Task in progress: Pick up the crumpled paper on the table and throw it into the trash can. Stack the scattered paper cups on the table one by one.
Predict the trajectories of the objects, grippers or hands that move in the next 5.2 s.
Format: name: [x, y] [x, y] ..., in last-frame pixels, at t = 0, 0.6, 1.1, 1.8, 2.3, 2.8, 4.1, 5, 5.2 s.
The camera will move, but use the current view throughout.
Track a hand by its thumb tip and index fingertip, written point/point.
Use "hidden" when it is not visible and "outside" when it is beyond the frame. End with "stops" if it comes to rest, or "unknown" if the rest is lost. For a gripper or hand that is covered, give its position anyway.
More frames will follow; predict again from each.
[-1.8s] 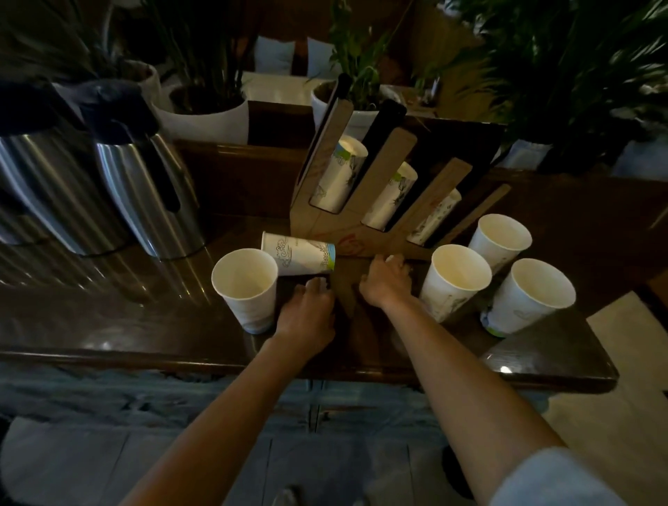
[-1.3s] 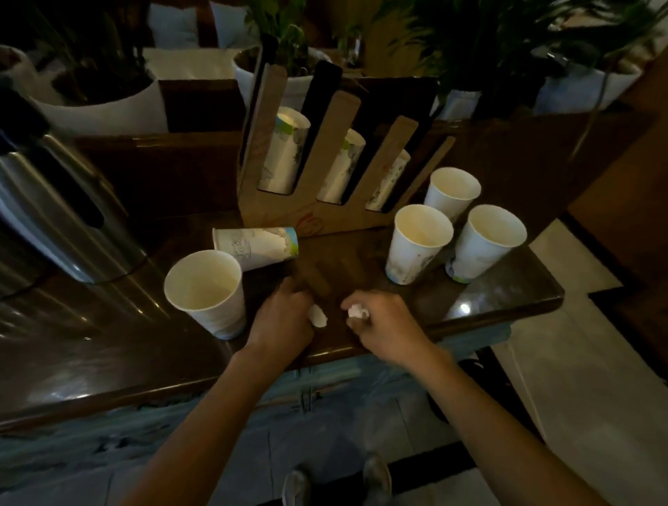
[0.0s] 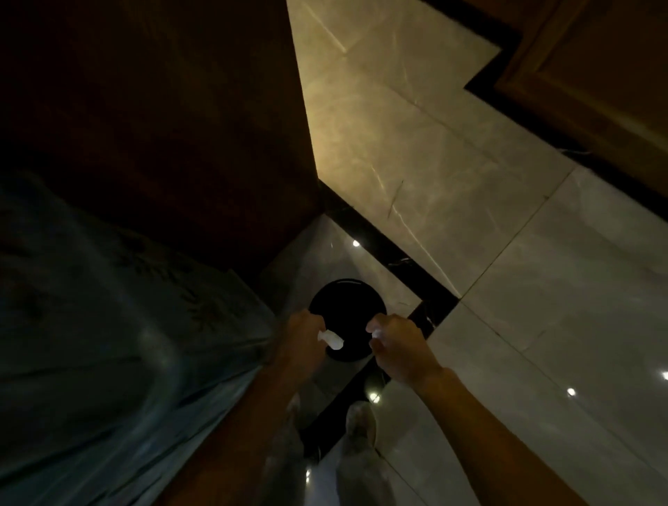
left hand: [322, 348]/[311, 356] [339, 335]/[335, 322] [310, 461]/[303, 441] outside unknown
right hand: [368, 327]/[368, 329] [352, 336]/[358, 322] [357, 452]/[375, 430] outside outside unknown

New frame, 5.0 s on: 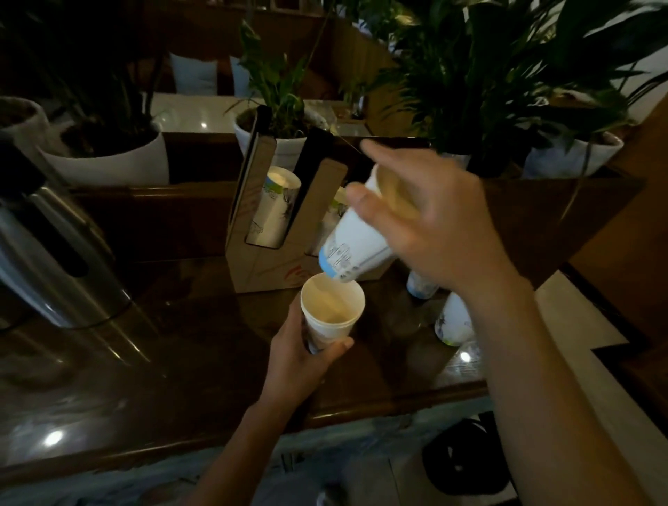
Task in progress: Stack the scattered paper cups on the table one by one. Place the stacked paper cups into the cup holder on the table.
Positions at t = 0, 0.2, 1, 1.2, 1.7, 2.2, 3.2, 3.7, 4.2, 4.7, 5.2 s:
white paper cup with blue base: [330, 326] [328, 328] [357, 327] [358, 328] [357, 330] [359, 326] [348, 338] [328, 284] [305, 237] [366, 151] [336, 104]
white paper cup with blue-green base: [332, 300] [329, 318] hidden hidden hidden hidden hidden hidden hidden hidden hidden
white paper cup with blue base: [362, 232] [330, 276] [365, 298] [365, 298] [363, 316] hidden hidden hidden hidden hidden hidden
white paper cup with green base: [455, 320] [455, 320] [464, 307] [478, 305] [377, 272] [365, 295] hidden hidden hidden hidden hidden
white paper cup with blue base: [422, 284] [422, 284] [422, 284] [422, 284] [426, 273] [430, 262] [359, 291] hidden hidden hidden hidden
left hand: [349, 343]/[314, 285] [349, 342]/[314, 284] [377, 344]/[346, 286] [377, 344]/[347, 283] [379, 343]/[346, 284] [378, 341]/[348, 282] [379, 339]/[351, 284] [373, 314]/[369, 319] [351, 269]/[310, 234] [343, 188]/[304, 101] [289, 315]/[268, 283]
right hand: [357, 183]/[369, 140] [294, 259]/[309, 215] [445, 292]/[485, 264] [460, 288]/[491, 261] [350, 268]/[377, 222] [402, 245]/[446, 215] [333, 326]/[349, 257] [381, 259]/[380, 237] [361, 261]/[353, 219] [396, 126]/[400, 111] [344, 66]/[369, 38]

